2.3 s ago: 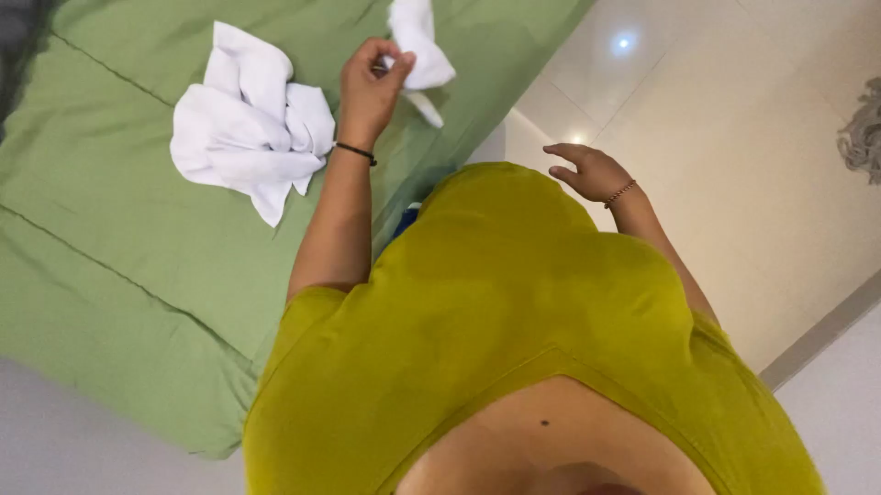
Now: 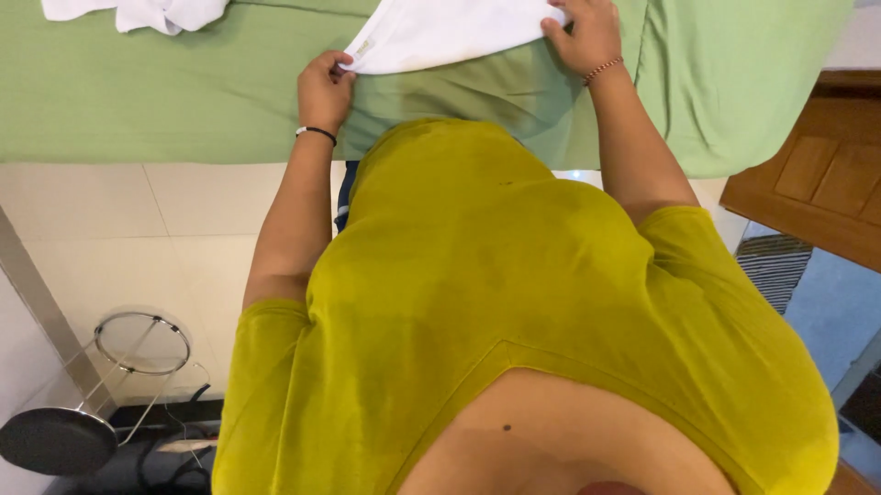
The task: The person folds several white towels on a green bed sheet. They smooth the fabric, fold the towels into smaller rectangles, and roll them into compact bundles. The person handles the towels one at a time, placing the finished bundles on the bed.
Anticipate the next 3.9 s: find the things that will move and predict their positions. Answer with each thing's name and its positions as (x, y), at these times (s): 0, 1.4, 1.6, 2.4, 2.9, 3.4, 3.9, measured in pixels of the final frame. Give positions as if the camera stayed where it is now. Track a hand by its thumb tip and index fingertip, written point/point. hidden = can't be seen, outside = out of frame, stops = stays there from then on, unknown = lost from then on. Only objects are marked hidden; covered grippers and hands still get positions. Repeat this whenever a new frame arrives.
white towel: (454, 30) (446, 55) (448, 55) (428, 49) (426, 51) (427, 46) (435, 41)
left hand: (353, 75)/(348, 61) (350, 78)/(346, 72) (353, 77)/(348, 64) (358, 78)/(359, 67) (354, 67)/(357, 62) (359, 77)/(358, 64) (362, 48)/(360, 46)

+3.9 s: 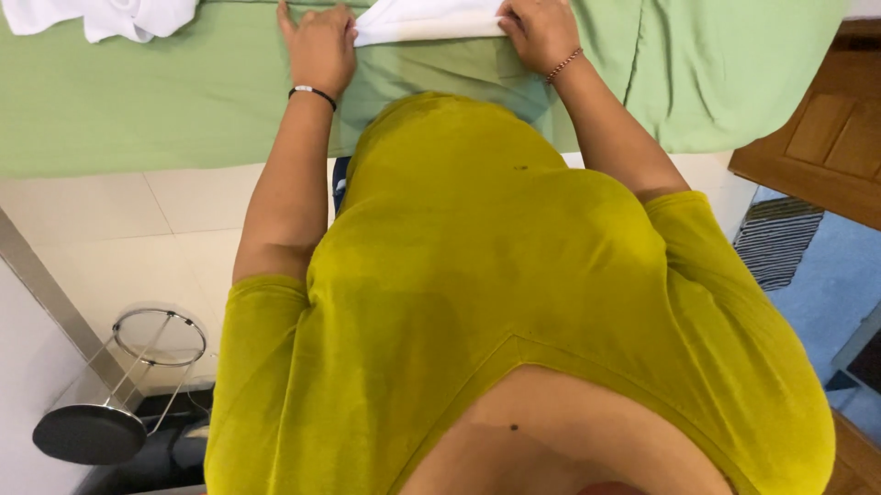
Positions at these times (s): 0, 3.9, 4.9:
white towel: (429, 21) (495, 15) (436, 22)
left hand: (352, 30)/(350, 27) outside (423, 12)/(416, 4)

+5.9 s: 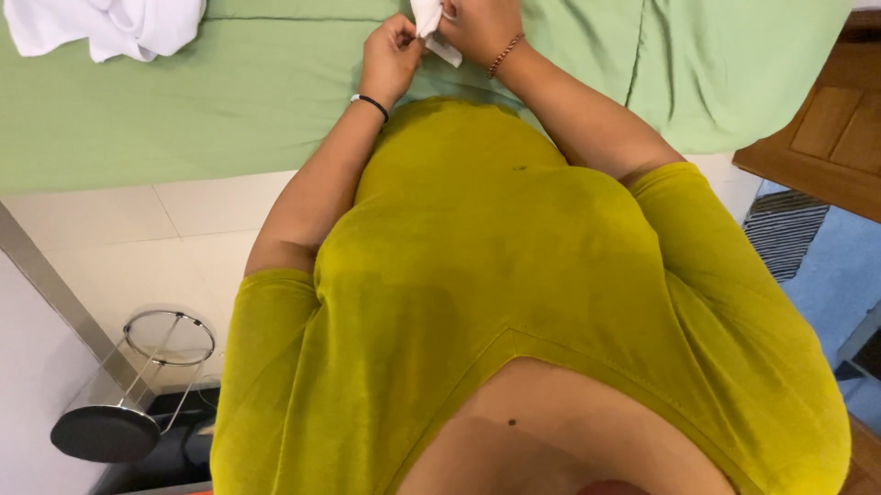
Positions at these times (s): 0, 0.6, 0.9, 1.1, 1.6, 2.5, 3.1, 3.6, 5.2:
white towel: (429, 19) (415, 22) (409, 21) (426, 21) (430, 10) (430, 0) outside stops
white towel: (151, 25) (151, 25) (151, 25) (151, 25) (151, 25) (151, 25) (151, 25) outside outside
left hand: (423, 41)/(417, 41) (423, 44)/(419, 43) (419, 46)/(415, 48) (406, 27)/(392, 22) (422, 12)/outside (414, 3)/outside (224, 17)/outside outside outside
right hand: (439, 18)/(455, 15) (421, 13)/(429, 11) (416, 17)/(429, 12) (454, 14)/outside (442, 8)/outside outside (533, 21)/(533, 2) (350, 45)/(347, 33) unknown

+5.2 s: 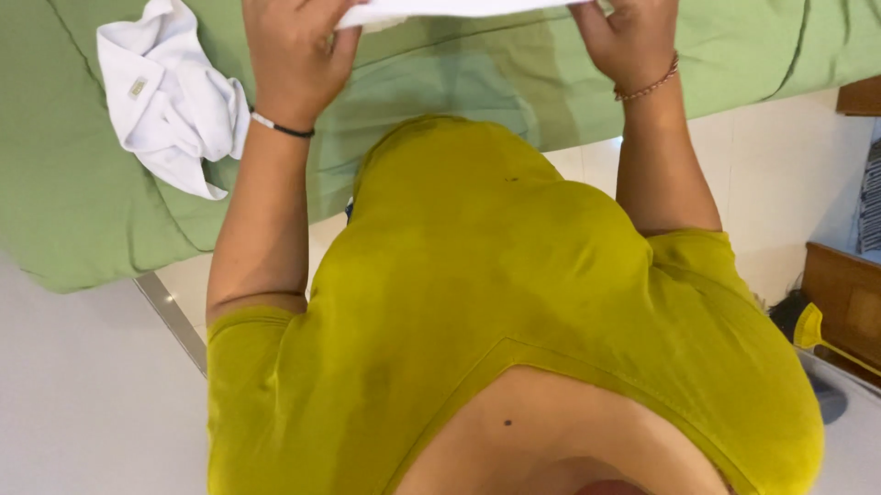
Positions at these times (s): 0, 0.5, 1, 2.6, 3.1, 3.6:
white towel: (461, 7) (455, 16) (448, 23) (382, 40) (396, 31) (389, 46)
left hand: (339, 26)/(344, 17) (385, 24)/(378, 27) (358, 48)/(363, 36) (343, 117)/(343, 109) (342, 113)/(340, 106) (296, 119)/(289, 114)

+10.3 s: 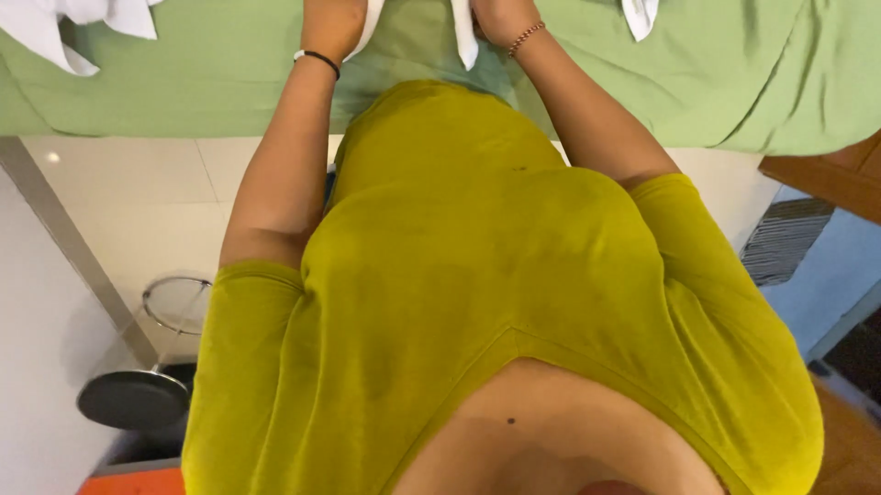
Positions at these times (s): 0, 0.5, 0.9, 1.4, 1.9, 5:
white towel: (461, 25) (454, 26) (400, 24) outside outside outside
right hand: outside/(476, 13) (460, 16)/(448, 14) outside outside outside outside

